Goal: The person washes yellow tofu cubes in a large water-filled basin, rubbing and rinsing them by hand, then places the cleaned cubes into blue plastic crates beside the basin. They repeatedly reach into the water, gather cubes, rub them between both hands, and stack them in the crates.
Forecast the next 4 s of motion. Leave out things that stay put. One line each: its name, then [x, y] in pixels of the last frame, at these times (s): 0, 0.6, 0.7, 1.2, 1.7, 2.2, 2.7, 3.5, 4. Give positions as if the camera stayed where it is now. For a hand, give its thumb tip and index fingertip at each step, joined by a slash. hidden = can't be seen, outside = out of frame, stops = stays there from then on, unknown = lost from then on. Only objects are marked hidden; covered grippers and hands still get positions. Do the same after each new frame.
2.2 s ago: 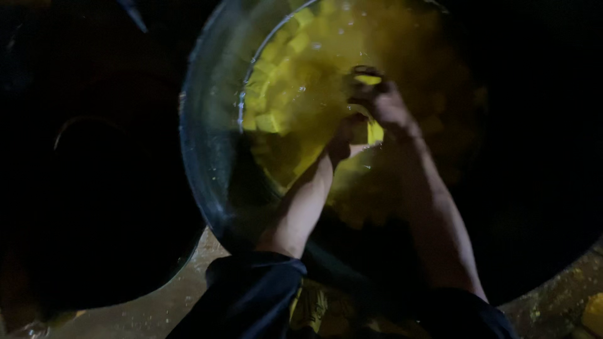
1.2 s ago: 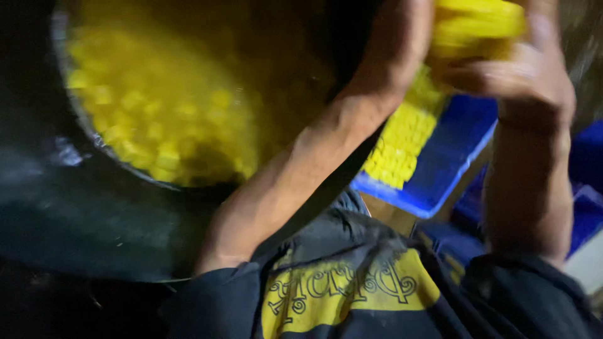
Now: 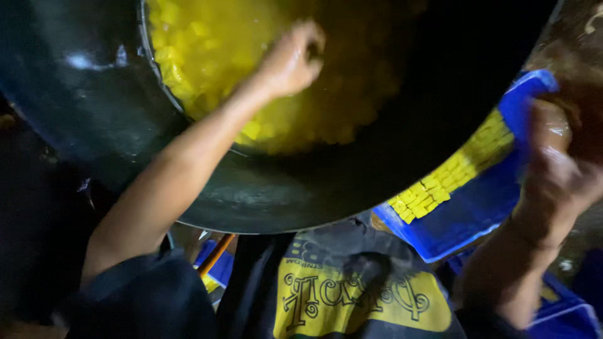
handful of yellow tofu cubes: hidden hidden hidden hidden [278, 3] [266, 2] outside outside outside
left hand: [320, 59]/[319, 37] [302, 69]/[299, 64] [297, 69]/[297, 65] [239, 50]/[242, 40] [272, 6]/outside outside outside outside outside
right hand: [508, 115]/[532, 99] [334, 84]/[335, 74] [334, 78]/[336, 71] [244, 2]/[252, 5] outside [286, 17]/outside [252, 52]/[246, 40] outside outside

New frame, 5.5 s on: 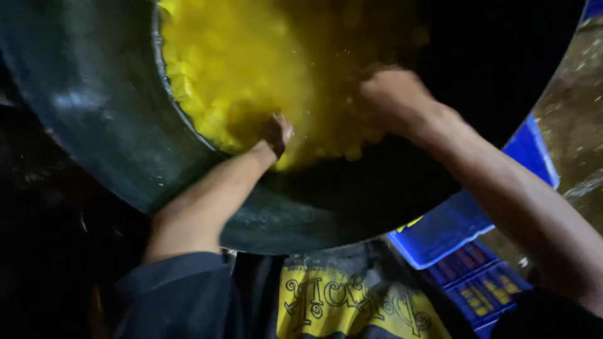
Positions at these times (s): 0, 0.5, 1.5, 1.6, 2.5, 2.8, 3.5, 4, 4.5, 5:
handful of yellow tofu cubes: hidden hidden [289, 16] [295, 22] [290, 42] [293, 62] outside [597, 136] [429, 192] hidden
left hand: [290, 126]/[289, 118] [310, 66]/[313, 55] [268, 22]/[273, 10] [267, 16]/[276, 6] [267, 34]/[283, 22] [277, 33]/[292, 29] outside [538, 112]/[531, 70] [500, 150]/[513, 100] [414, 95]/[413, 75]
right hand: [371, 112]/[364, 87] [371, 101]/[369, 94] outside/[300, 2] [309, 6]/[311, 18] outside outside outside [568, 165]/[580, 100] [418, 180]/[432, 188] [457, 168]/[472, 162]

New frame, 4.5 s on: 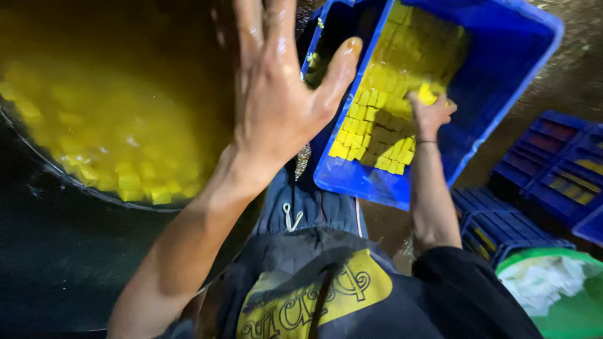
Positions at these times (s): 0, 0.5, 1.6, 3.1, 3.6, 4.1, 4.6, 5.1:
handful of yellow tofu cubes: hidden hidden hidden [174, 46] [204, 26] [193, 71] [111, 13] outside
left hand: [351, 49]/outside [202, 61]/[196, 33] [225, 102]/[225, 94] [146, 48]/[150, 28] [168, 52]/[173, 37] [164, 58]/[168, 45] [104, 24]/[101, 0] outside
right hand: [405, 91]/[431, 87] [419, 58]/[437, 37] [192, 69]/[191, 64] [101, 76]/[83, 67] [71, 87]/[57, 81] [78, 86]/[92, 79] [99, 22]/outside [74, 54]/outside

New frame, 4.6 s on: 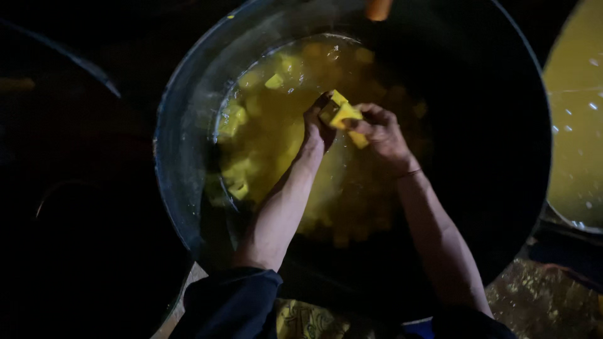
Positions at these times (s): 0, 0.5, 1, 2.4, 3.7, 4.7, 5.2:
handful of yellow tofu cubes: [341, 113] [420, 164] [437, 303] hidden hidden hidden hidden
handful of yellow tofu cubes: hidden hidden hidden hidden [330, 116] [324, 126] [312, 116]
left hand: [320, 99]/[332, 94] [419, 141]/[430, 133] [474, 285]/[494, 254] [296, 206]/[306, 197] [334, 111]/[333, 98] [308, 113]/[320, 110] [301, 105]/[309, 101]
right hand: [350, 123]/[353, 111] [408, 185]/[445, 142] [448, 318]/[441, 296] [327, 206]/[331, 194] [366, 124]/[365, 117] [358, 120]/[366, 109] [350, 100]/[359, 88]

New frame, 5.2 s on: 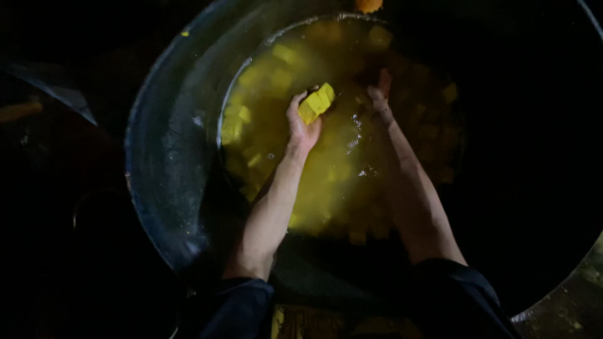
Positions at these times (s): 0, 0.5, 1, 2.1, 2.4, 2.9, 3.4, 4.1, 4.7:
handful of yellow tofu cubes: [316, 104] [340, 95] [458, 151] [388, 272] hidden hidden hidden hidden hidden
handful of yellow tofu cubes: hidden hidden hidden hidden hidden hidden hidden [338, 106] [329, 98]
left hand: [303, 92]/[312, 87] [326, 78]/[339, 77] [449, 122]/[456, 103] [464, 295]/[504, 257] [405, 182]/[409, 157] [314, 201]/[313, 199] [327, 129]/[330, 116] [327, 100]/[322, 87] [311, 87]/[328, 80]
right hand: [357, 85]/[368, 70] [348, 107]/[352, 93] [447, 177]/[467, 125] [382, 247]/[394, 253] [442, 262]/[465, 264] [336, 174]/[336, 157] [349, 138]/[352, 126] [353, 102]/[356, 95] [353, 96]/[363, 88]

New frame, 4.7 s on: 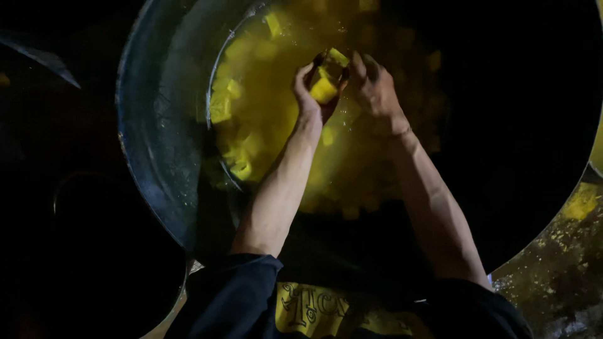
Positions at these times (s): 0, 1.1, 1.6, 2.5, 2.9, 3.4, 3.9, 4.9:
handful of yellow tofu cubes: [328, 77] [316, 66] [365, 55] [398, 220] hidden hidden hidden hidden
left hand: [309, 66]/[325, 59] [307, 48]/[316, 39] [348, 19]/[368, 19] [484, 240]/[513, 207] [480, 225]/[485, 189] [289, 154]/[298, 134] [294, 135]/[290, 138] [319, 78]/[338, 73]
right hand: [353, 73]/[361, 66] [366, 72]/[366, 65] [364, 72]/[409, 12] [403, 213]/[412, 220] [391, 205]/[399, 206] [441, 188]/[456, 161] [364, 144]/[371, 130] [361, 120]/[365, 104]

